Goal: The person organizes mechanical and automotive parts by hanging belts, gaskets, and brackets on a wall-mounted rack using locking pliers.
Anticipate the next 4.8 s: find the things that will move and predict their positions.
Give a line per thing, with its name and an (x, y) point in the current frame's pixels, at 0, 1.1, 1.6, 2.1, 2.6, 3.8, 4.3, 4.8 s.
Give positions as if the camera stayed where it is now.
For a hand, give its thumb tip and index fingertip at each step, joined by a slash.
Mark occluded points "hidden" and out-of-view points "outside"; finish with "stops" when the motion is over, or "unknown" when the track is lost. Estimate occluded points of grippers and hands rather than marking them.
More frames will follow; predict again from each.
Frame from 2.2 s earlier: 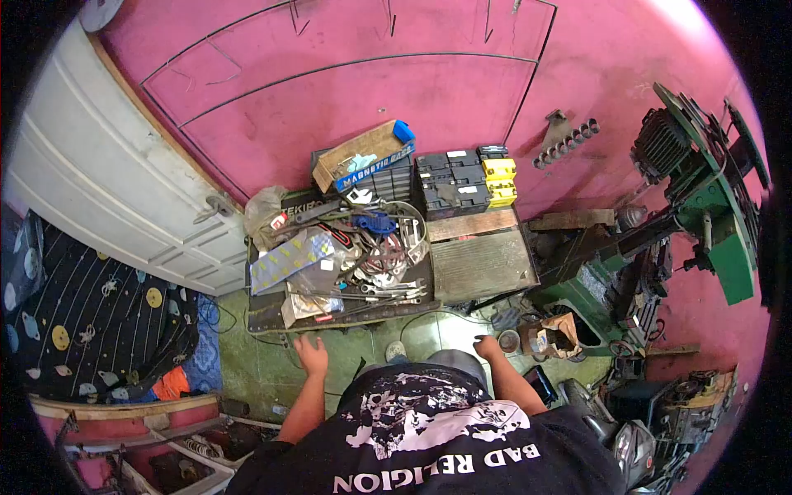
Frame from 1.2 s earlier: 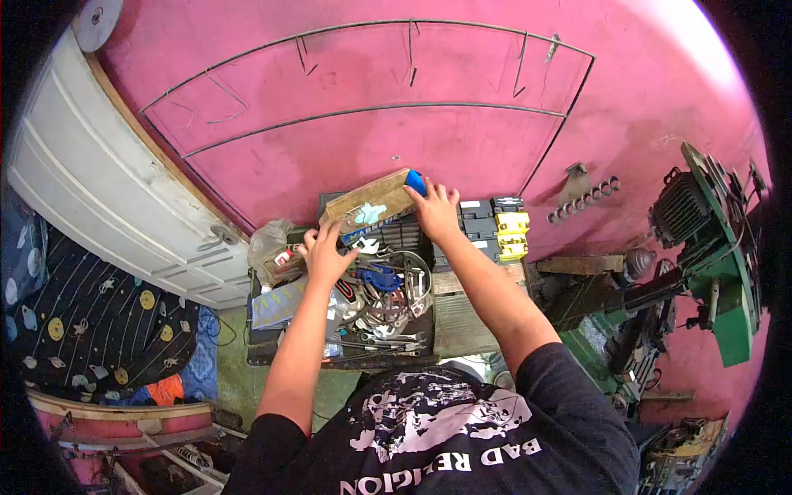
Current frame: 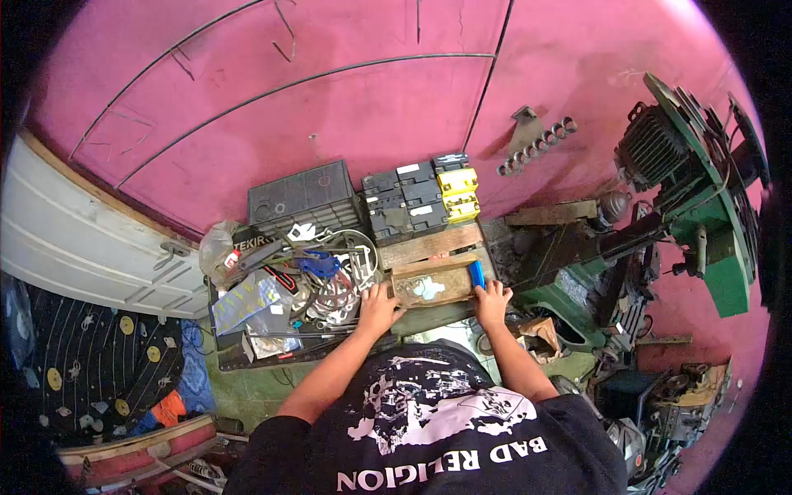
cardboard box with blue end: (437, 283) (440, 256) (438, 251) stops
left hand: (403, 313)/(398, 303) (411, 285)/(406, 277) (408, 281)/(402, 272) (383, 303)/(372, 286) (288, 306)/(271, 294) (226, 299)/(221, 293) (281, 326)/(273, 307) (307, 291)/(293, 253)
right hand: (477, 296)/(478, 291) (480, 262)/(480, 263) (477, 258)/(474, 258) (463, 294)/(458, 273) (363, 295)/(350, 282) (334, 280)/(332, 271) (361, 323)/(362, 310) (330, 282)/(323, 250)

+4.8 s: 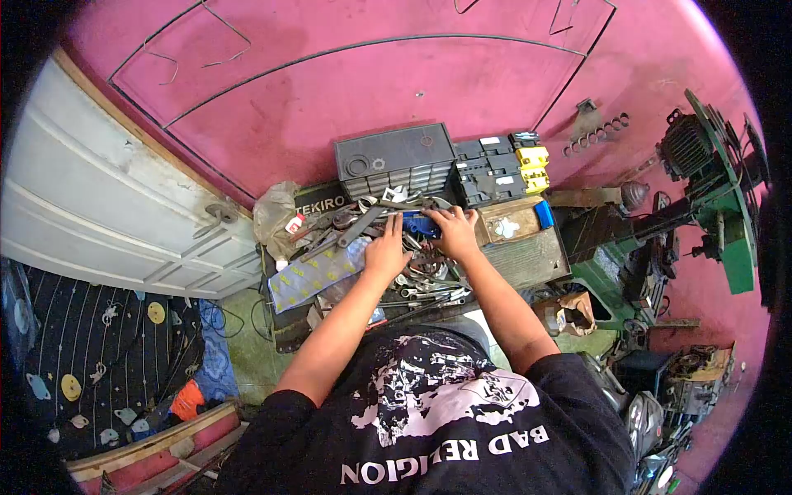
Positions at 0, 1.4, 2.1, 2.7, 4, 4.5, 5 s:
blue plastic tool holder: (420, 225) (473, 284) hidden hidden (558, 260) (558, 260) hidden
silver locking pliers: hidden (418, 239) (409, 232) (434, 237) (585, 186) (621, 133) (618, 115)
left hand: (408, 254)/(396, 213) (449, 294)/(456, 275) (429, 238)/(428, 247) (444, 242)/(444, 250) (600, 214)/(595, 212) (632, 161)/(627, 158) (629, 133)/(625, 131)
right hand: (430, 245)/(427, 211) (474, 310)/(490, 285) (418, 251)/(426, 253) (455, 264)/(466, 268) (601, 234)/(590, 252) (632, 177)/(619, 187) (632, 155)/(623, 156)

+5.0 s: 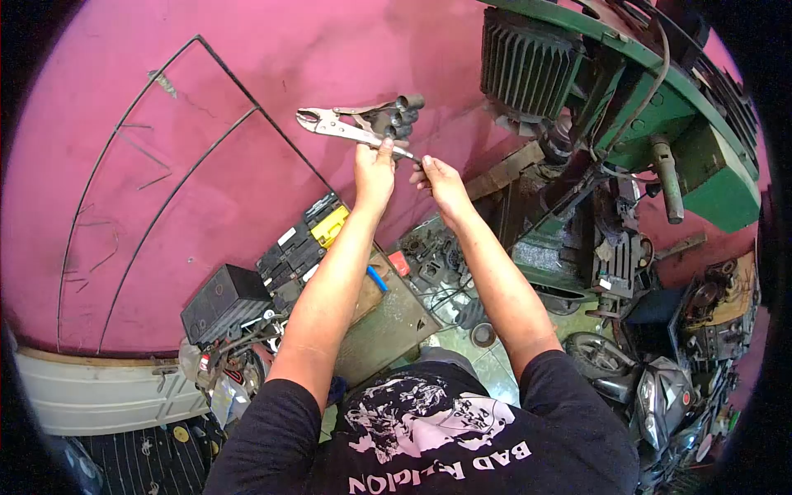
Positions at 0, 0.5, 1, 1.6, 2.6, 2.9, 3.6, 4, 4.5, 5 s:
silver locking pliers: (351, 130) (364, 125) (369, 147) (372, 141) (393, 128) stops
left hand: (389, 138)/(386, 138) (401, 134)/(398, 133) (415, 157)/(413, 152) (419, 145)/(412, 145) (423, 139)/(417, 147) (420, 136)/(417, 147) (407, 130)/(405, 133) (353, 292)/(350, 287) (304, 380)/(305, 373) (235, 399)/(236, 396)
right hand: (425, 158)/(413, 169) (435, 149)/(423, 159) (438, 163)/(429, 178) (448, 152)/(438, 164) (437, 156)/(449, 136) (423, 135)/(423, 86) (426, 130)/(420, 93) (421, 144)/(425, 93) (364, 325)/(352, 312) (255, 359)/(244, 348)

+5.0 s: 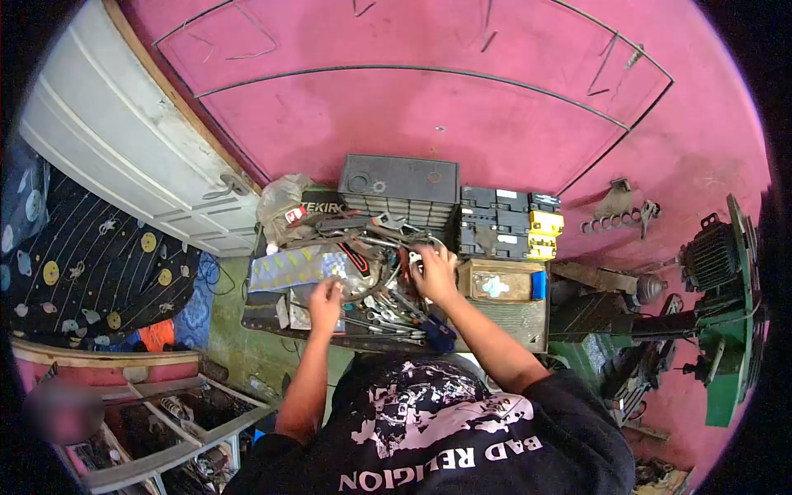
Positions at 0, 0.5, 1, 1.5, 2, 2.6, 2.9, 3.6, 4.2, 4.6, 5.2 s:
long dark forked holder wrench: (344, 224) (333, 228) (330, 260) (354, 267) (363, 245) (412, 254) (451, 248) (629, 282) (684, 244) (701, 226) (669, 214)
left hand: (338, 284)/(338, 281) (307, 237)/(300, 232) (313, 284)/(309, 277) (329, 288)/(326, 280) (326, 242)/(328, 235) (420, 241)/(407, 239) (464, 207)/(457, 219) (635, 258)/(631, 259) (645, 219)/(634, 206) (650, 212)/(645, 211) (651, 210)/(645, 208)
right hand: (414, 266)/(415, 248) (360, 252)/(363, 246) (381, 258)/(380, 251) (401, 273)/(399, 260) (407, 260)/(404, 252) (407, 268)/(401, 261) (430, 283)/(449, 259) (619, 323)/(632, 312) (693, 260)/(694, 257) (710, 242)/(712, 233) (672, 198)/(674, 188)

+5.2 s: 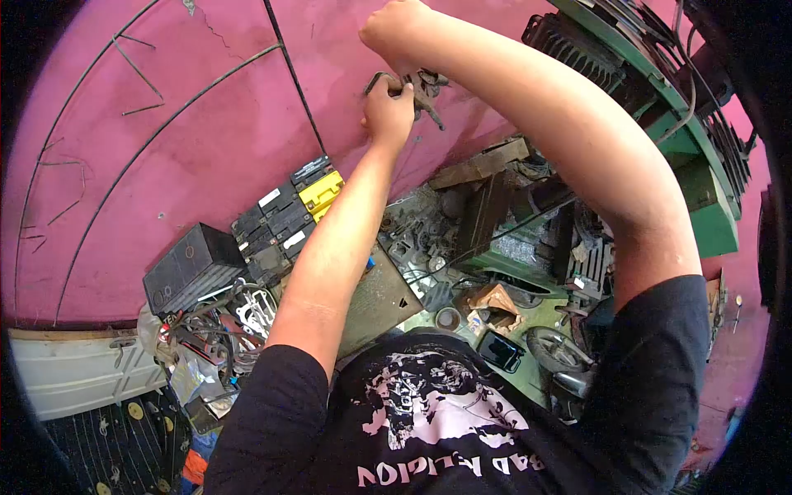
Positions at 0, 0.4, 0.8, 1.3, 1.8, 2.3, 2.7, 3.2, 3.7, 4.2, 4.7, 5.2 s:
long dark forked holder wrench: (415, 77) (419, 85) (428, 67) stops
ratchet wrench with socket: hidden hidden hidden hidden hidden hidden (192, 323) (186, 326) (202, 326) (338, 174) (364, 129) (383, 108)
left hand: (409, 87)/(400, 90) (406, 100)/(396, 88) (362, 228)/(356, 216) (224, 354)/(225, 349) (178, 360)/(177, 357) (191, 329)/(186, 329) (192, 338)/(179, 333) (172, 344)/(164, 334) (182, 356)/(164, 339) (314, 217)/(294, 191) (354, 153)/(345, 127) (401, 118)/(387, 92)
right hand: (400, 54)/(396, 39) (416, 68)/(412, 62) (401, 106)/(403, 91) (279, 347)/(272, 337) (204, 359)/(199, 347) (206, 345)/(200, 333) (198, 337)/(191, 331) (199, 330)/(197, 321) (214, 333)/(205, 324) (350, 165)/(341, 153) (399, 116)/(387, 103) (435, 73)/(454, 55)

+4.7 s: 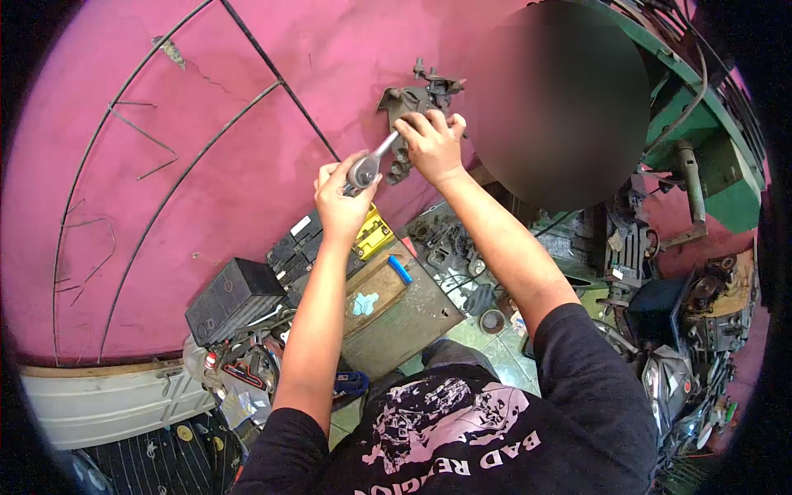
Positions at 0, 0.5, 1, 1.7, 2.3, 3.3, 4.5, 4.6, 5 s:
long dark forked holder wrench: (437, 82) (435, 78) (438, 67) (462, 78) (464, 72) (445, 84) stops
ratchet wrench with socket: (381, 150) (399, 125) (412, 116) (443, 99) stops
dark T-shaped metal tool: hidden hidden hidden hidden hidden (277, 361) (269, 330) (277, 330) (319, 335)
metal rack of short tubes: (401, 151) (401, 151) (401, 151) (374, 136) (393, 135) stops
left hand: (374, 179)/(361, 155) (416, 136)/(397, 111) (431, 122)/(413, 107) (444, 115)/(434, 96) (353, 290)/(346, 281) (322, 402)/(306, 391) (266, 356)/(254, 339) (274, 355)/(262, 337) (300, 356)/(294, 340)
right hand: (413, 134)/(399, 123) (441, 83)/(457, 60) (449, 81)/(448, 82) (458, 95)/(453, 100) (460, 99)/(457, 105) (342, 388)/(334, 379) (275, 330)/(271, 325) (278, 331)/(276, 325) (334, 326)/(330, 323)

